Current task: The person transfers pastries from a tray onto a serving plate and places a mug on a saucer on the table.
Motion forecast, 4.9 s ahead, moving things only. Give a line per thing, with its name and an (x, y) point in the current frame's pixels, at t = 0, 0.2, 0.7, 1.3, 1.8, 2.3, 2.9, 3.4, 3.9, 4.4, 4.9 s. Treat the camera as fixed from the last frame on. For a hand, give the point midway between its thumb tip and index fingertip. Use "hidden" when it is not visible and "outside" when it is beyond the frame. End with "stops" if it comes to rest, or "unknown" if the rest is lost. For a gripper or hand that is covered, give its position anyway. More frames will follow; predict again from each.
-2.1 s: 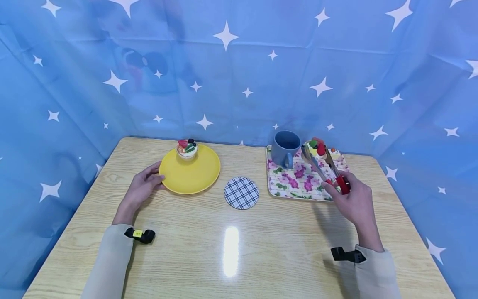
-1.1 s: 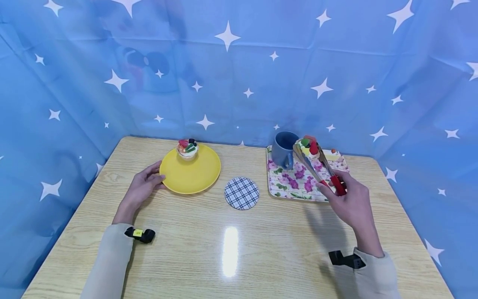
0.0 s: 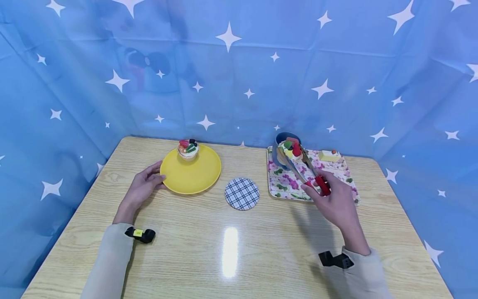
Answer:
metal tongs with red handles: (305, 171) (302, 170) (294, 171) (283, 172) (273, 172) (264, 172) (255, 170) (247, 169) (239, 168) (232, 169) (224, 169)
round fruit tart with red berries: (291, 150) (288, 151) (280, 151) (269, 154) (260, 154) (251, 154) (241, 155) (234, 154) (226, 155) (217, 156) (211, 157)
right hand: (316, 178) (312, 179) (303, 180) (293, 180) (283, 180) (275, 177) (265, 179) (258, 179) (250, 176) (243, 176) (235, 175)

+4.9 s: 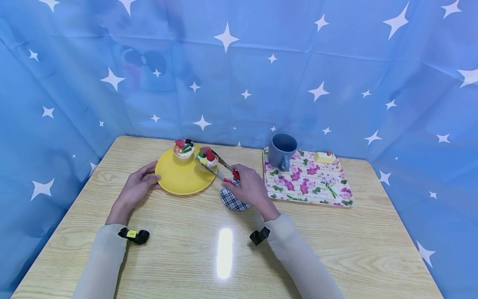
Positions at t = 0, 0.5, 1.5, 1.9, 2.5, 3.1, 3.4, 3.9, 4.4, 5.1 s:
metal tongs with red handles: (220, 169) (216, 170) (215, 172) (217, 172) (222, 173) (227, 176) (229, 176) (236, 175) (245, 173) (257, 168)
right hand: (232, 176) (227, 177) (228, 179) (229, 179) (233, 181) (238, 184) (242, 184) (249, 182) (255, 181) (268, 174)

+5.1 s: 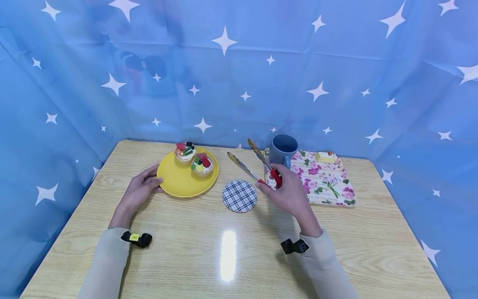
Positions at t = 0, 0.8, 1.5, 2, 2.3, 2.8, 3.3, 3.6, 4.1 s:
metal tongs with red handles: (258, 169) (274, 162) (289, 159) (297, 157) (303, 157) (313, 159) (319, 161) (322, 162) (328, 163)
right hand: (269, 175) (284, 170) (299, 165) (307, 164) (314, 162) (321, 164) (327, 166) (331, 167) (336, 168)

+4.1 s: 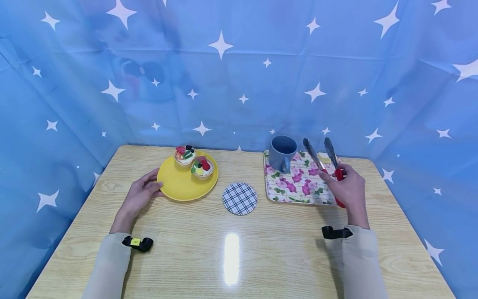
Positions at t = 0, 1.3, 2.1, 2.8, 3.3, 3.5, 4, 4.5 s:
metal tongs with red handles: (327, 164) (337, 168) (338, 171) (337, 173) stops
right hand: (336, 168) (347, 173) (347, 177) (345, 178) stops

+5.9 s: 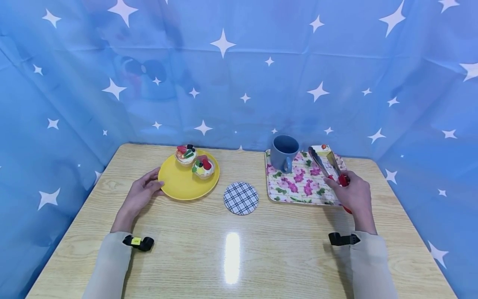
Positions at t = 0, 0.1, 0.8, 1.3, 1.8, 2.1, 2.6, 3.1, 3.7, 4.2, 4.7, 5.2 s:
metal tongs with red handles: (331, 169) (330, 168) (328, 164) (326, 162) (322, 160) (319, 159) (312, 159) (303, 160) (293, 162) (282, 165) (273, 166) (265, 167)
yellow and white cake slice: (321, 150) (320, 150) (319, 144) (316, 141) (312, 139) (309, 137) (300, 137) (292, 139) (281, 141) (269, 143) (260, 145) (251, 146)
right hand: (340, 176) (339, 175) (338, 170) (336, 169) (334, 168) (331, 167) (324, 165) (316, 169) (306, 170) (295, 173) (285, 176) (278, 174)

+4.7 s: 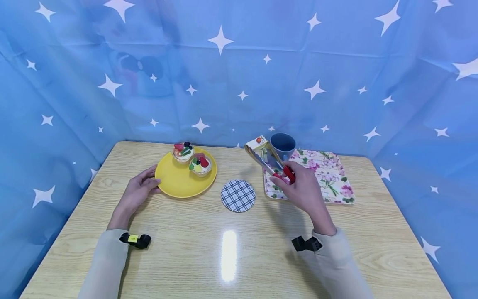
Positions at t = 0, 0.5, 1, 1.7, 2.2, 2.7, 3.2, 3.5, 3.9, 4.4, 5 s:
metal tongs with red handles: (270, 164) (262, 165) (253, 167) (239, 170) (230, 173) (219, 176) (210, 180) (204, 183) (198, 184) (193, 185) (190, 186)
yellow and white cake slice: (257, 143) (248, 144) (239, 147) (223, 153) (213, 155) (204, 159) (194, 163) (188, 166) (182, 169) (176, 171) (174, 173)
right hand: (282, 173) (275, 172) (266, 173) (252, 180) (243, 181) (233, 184) (225, 188) (218, 189) (212, 192) (206, 195) (202, 197)

